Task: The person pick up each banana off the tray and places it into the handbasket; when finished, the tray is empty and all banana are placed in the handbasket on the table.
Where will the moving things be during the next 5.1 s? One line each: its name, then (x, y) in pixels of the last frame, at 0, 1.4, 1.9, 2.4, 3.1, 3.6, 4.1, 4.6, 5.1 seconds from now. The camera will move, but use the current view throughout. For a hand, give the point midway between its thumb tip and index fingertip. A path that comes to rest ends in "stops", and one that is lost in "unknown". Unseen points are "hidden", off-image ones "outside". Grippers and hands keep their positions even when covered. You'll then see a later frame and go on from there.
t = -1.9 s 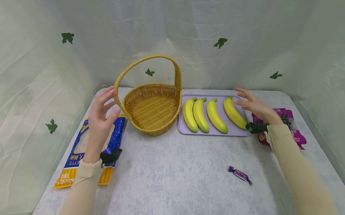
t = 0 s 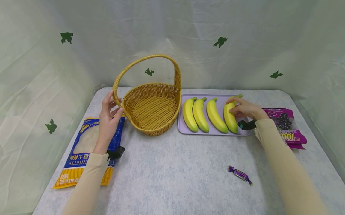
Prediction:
yellow banana: (230, 115) (176, 112) (156, 109) (145, 112) (141, 117) stops
right hand: (222, 107) (167, 103) (147, 100) (136, 104) (136, 115) (138, 113) (151, 102) (186, 93) (212, 94)

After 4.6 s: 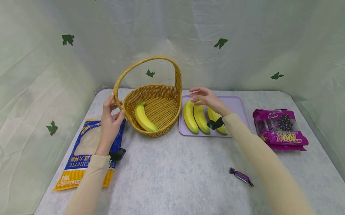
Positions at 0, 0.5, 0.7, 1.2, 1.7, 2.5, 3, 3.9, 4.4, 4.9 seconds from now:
yellow banana: (213, 116) (213, 116) (213, 116) (213, 116) (215, 119) (198, 114) (174, 113) (152, 110) (152, 114) (150, 115)
right hand: (186, 94) (213, 95) (215, 98) (210, 108) (206, 111) (188, 105) (164, 105) (142, 104) (142, 110) (144, 113)

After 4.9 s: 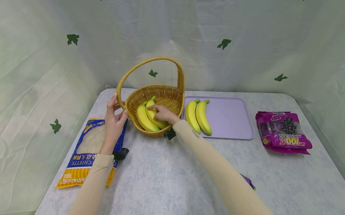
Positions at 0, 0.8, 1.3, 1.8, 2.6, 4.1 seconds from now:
yellow banana: (202, 118) (202, 118) (202, 118) (202, 118) (201, 118) (179, 112)
right hand: (146, 113) (153, 99) (181, 97) (203, 104) (196, 111) (173, 106)

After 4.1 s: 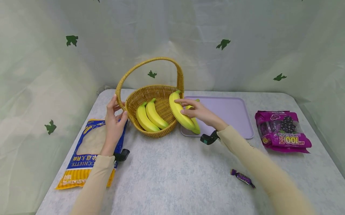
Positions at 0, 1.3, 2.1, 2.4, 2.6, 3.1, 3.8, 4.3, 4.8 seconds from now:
yellow banana: (178, 112) (160, 108) stops
right hand: (173, 106) (152, 104) (152, 107) (152, 110) (153, 108) (160, 100) (190, 97) (198, 100) (191, 109)

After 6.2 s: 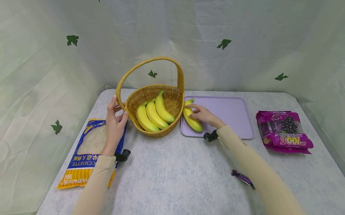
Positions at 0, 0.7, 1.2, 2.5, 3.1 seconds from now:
yellow banana: (190, 117) (192, 113) (184, 112) (167, 101) (166, 102)
right hand: (182, 111) (187, 106) (178, 105) (161, 99) (163, 104)

